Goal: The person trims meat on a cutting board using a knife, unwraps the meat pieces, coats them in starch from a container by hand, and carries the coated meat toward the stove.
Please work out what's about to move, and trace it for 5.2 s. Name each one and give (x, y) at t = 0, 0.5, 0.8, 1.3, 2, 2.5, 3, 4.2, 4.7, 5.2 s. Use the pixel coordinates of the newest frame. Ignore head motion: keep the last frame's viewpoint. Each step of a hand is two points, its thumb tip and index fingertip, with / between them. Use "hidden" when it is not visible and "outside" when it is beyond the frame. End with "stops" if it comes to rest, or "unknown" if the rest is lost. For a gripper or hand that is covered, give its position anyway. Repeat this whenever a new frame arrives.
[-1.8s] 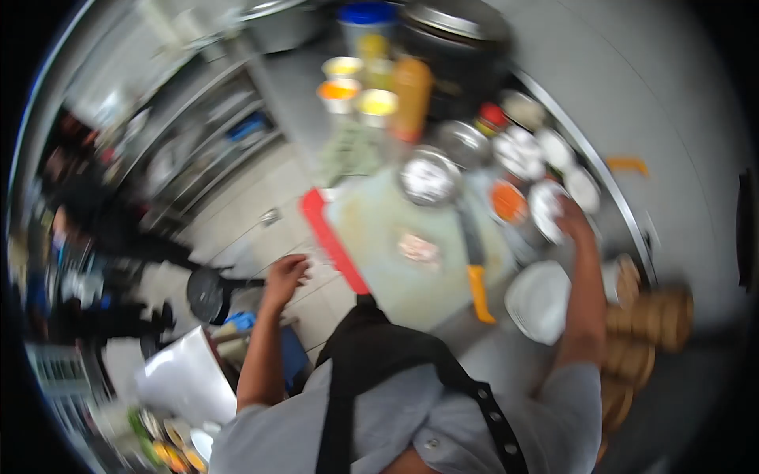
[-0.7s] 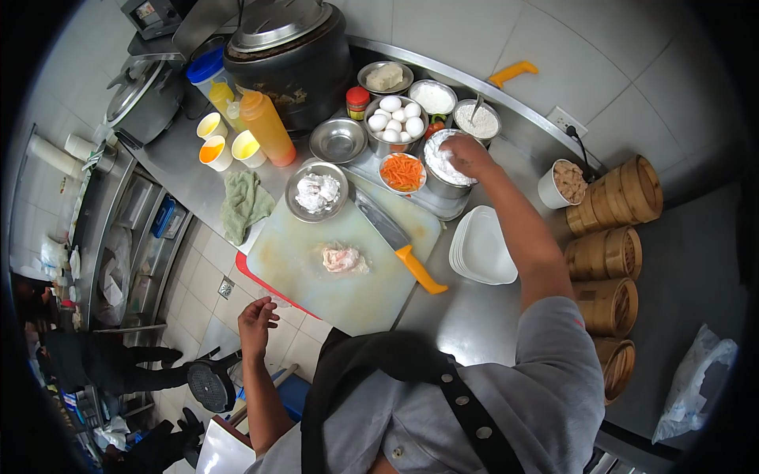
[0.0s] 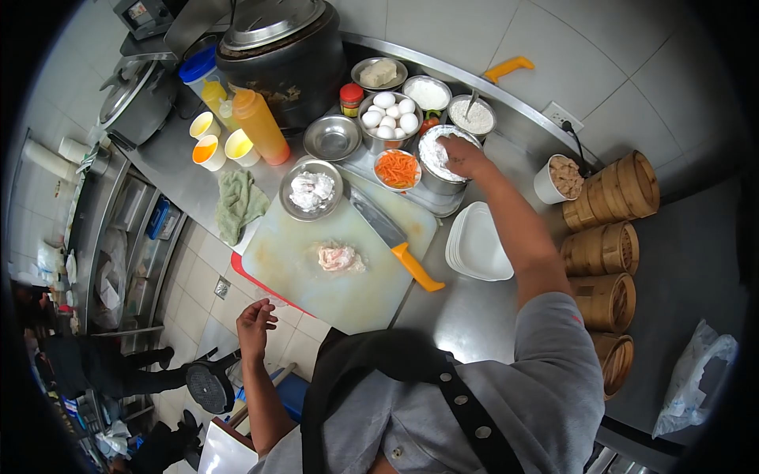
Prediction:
piece of meat: (441, 153) (440, 152) (442, 153) (444, 149) (367, 148) (297, 192) (302, 190) hidden hidden hidden
left hand: (266, 306)/(269, 302) (268, 306)/(270, 301) (266, 307)/(267, 303) (266, 306)/(268, 301) (271, 298)/(273, 294) (284, 279)/(285, 276) (292, 262)/(280, 259) (331, 256)/(330, 253) (339, 259)/(333, 251) (321, 261)/(321, 248)
right hand: (447, 162)/(440, 142) (447, 166)/(440, 142) (448, 165)/(441, 144) (448, 161)/(443, 138) (375, 150)/(361, 137) (316, 210)/(297, 193) (324, 176)/(320, 173) (367, 232)/(363, 216) (356, 264)/(343, 243) (344, 247)/(337, 236)

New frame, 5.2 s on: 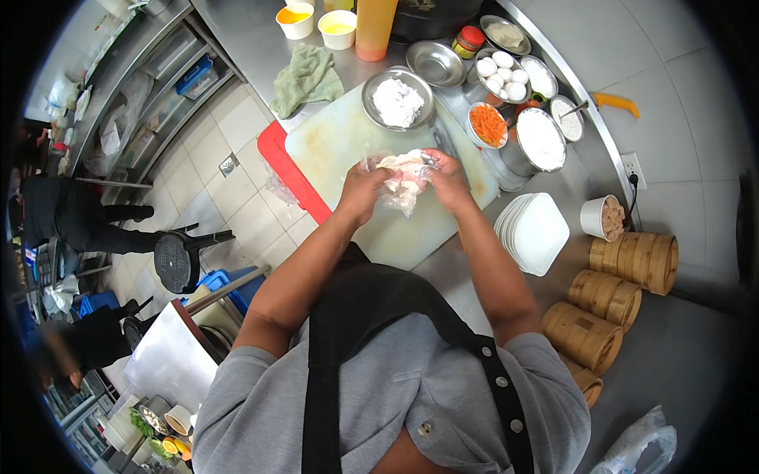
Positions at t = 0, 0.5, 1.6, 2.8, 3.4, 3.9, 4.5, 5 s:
clear plastic wrap: (398, 185) (381, 186) stops
piece of meat: (410, 164) (532, 147) (540, 131) (535, 129) (537, 128) (536, 131) (541, 130) (553, 131)
piece of meat: (401, 190) (382, 178) (385, 186) stops
left hand: (391, 171)/(394, 159) (389, 184)/(388, 172) (306, 181)/(306, 175) (294, 183)/(298, 182) (294, 185)/(299, 186) stops
right hand: (419, 169)/(413, 156) (541, 140)/(539, 129) (544, 139)/(546, 126) (537, 142)/(541, 122) (536, 139)/(542, 120) (536, 141)/(539, 123) (541, 142)/(544, 119) (553, 137)/(555, 124)

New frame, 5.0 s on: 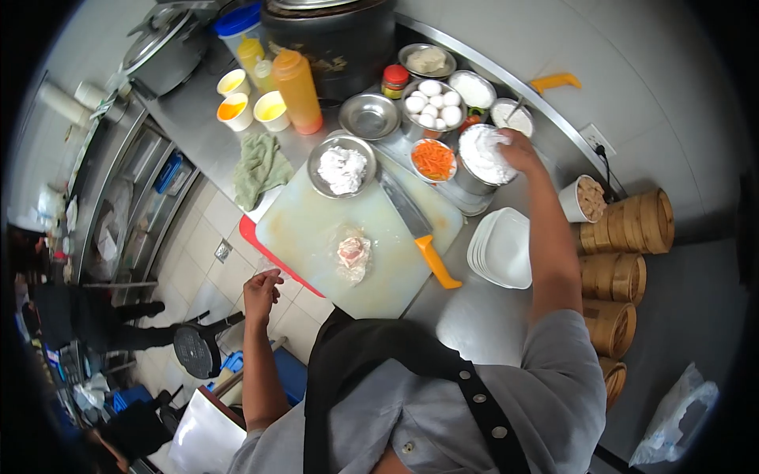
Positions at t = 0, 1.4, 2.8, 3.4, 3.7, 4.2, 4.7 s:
clear plastic wrap: (351, 255) (351, 255) (325, 249) (334, 253) stops
piece of meat: (499, 140) (333, 162) hidden hidden hidden hidden hidden
piece of meat: (351, 250) (351, 250) (375, 237) (481, 152) (485, 146) stops
left hand: (274, 274)/(278, 274) (310, 243)/(306, 235) (296, 239)/(309, 234) (310, 250)/(314, 245) (281, 257)/(281, 250) (246, 281)/(250, 277) (249, 282)/(253, 280)
right hand: (500, 146)/(499, 132) (347, 153)/(343, 135) (379, 231)/(366, 222) (485, 147)/(486, 132) (488, 154)/(490, 133) (483, 154)/(486, 134) (498, 164)/(498, 155)

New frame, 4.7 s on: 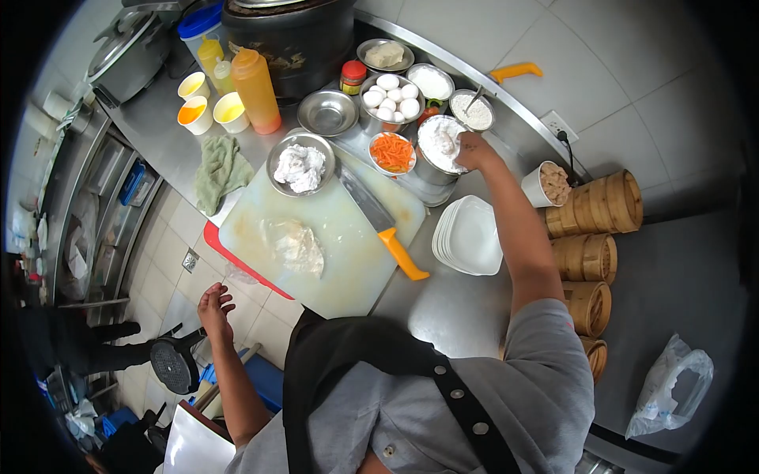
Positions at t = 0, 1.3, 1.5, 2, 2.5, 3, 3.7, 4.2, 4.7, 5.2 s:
small steel bowl of coated meat: (300, 165) (300, 165) (300, 165) (300, 165) (300, 165) (300, 165) (300, 165) (298, 165) (302, 163) (238, 280)
piece of meat: (447, 141) (440, 140) (443, 138) (444, 139) (444, 140) (463, 143) (403, 122) (301, 154) hidden hidden
left hand: (215, 288)/(220, 285) (217, 286)/(222, 281) (217, 287)/(223, 283) (217, 286)/(223, 282) (216, 288)/(222, 284) (215, 287)/(219, 282) (242, 209)/(245, 205) (280, 192)/(274, 184) (283, 179)/(282, 179) (238, 317)/(227, 298)
right hand: (459, 153)/(458, 145) (443, 146)/(444, 129) (443, 144)/(447, 127) (447, 140)/(446, 126) (448, 150)/(446, 131) (466, 130)/(462, 125) (416, 114)/(408, 108) (311, 154)/(311, 137) (329, 138)/(323, 129) (267, 191)/(247, 190)

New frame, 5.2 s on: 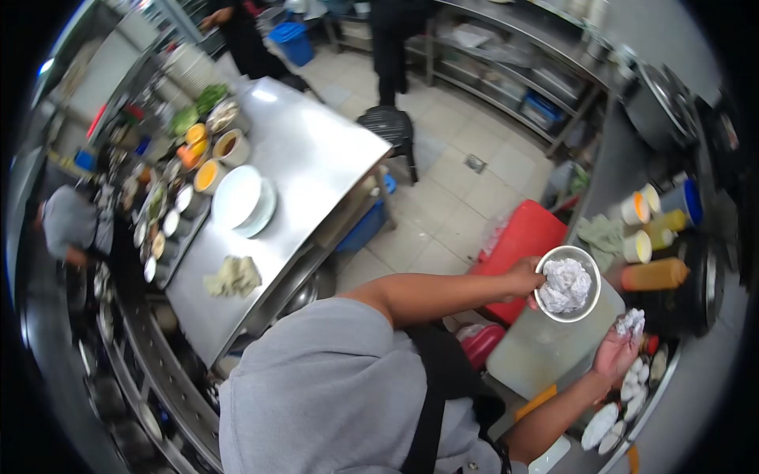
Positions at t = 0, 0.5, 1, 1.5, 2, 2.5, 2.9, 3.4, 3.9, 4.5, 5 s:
small steel bowl of coated meat: (567, 284) (263, 202) (185, 281) stops
clear plastic wrap: (557, 320) (557, 320) (557, 320) (557, 320) (557, 320) (555, 326) (546, 361) (384, 391) hidden hidden hidden
green cleaning cloth: (600, 238) (600, 238) (600, 238) (600, 238) (600, 238) (600, 238) (600, 238) (600, 238) (600, 238) (602, 248) (563, 352)
left hand: (545, 283)/(555, 271) (245, 233)/(248, 209) (185, 299)/(184, 293) (185, 308)/(194, 312) (441, 328)/(454, 307) (560, 329)/(574, 320) (556, 365)/(560, 363) (389, 409)/(393, 401) (408, 411)/(409, 413) (606, 251)/(614, 244) (543, 375)/(550, 379)
right hand: (639, 330)/(641, 314) (566, 306)/(561, 286) (395, 236)/(385, 218) (391, 267)/(384, 259) (542, 409)/(543, 395) outside outside (289, 461)/(297, 464) (287, 467)/(296, 471) outside (336, 467)/(347, 471)

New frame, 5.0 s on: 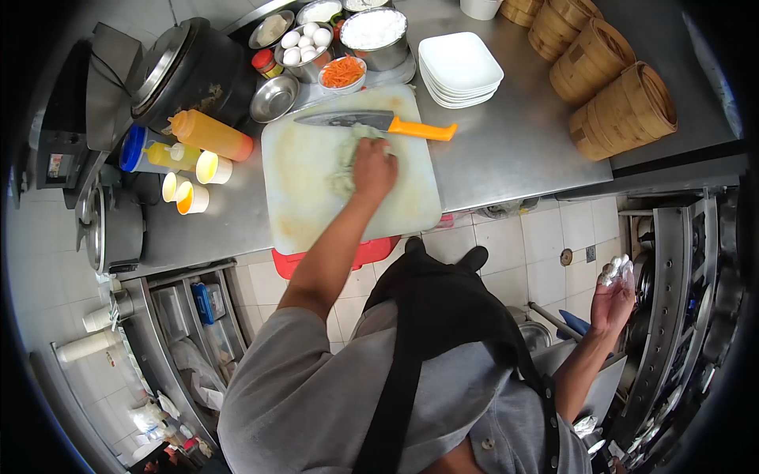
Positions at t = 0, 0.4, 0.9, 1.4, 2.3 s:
green cleaning cloth: (353, 160) (337, 185) hidden hidden hidden
left hand: (391, 158)/(387, 146) (327, 207)/(327, 194) (285, 154)/(266, 147) (623, 238)/(626, 231) (680, 208)/(679, 203)
right hand: (628, 273)/(626, 260) (637, 276)/(635, 262) (653, 289)/(651, 280) (667, 341)/(667, 334) (707, 304)/(707, 301)

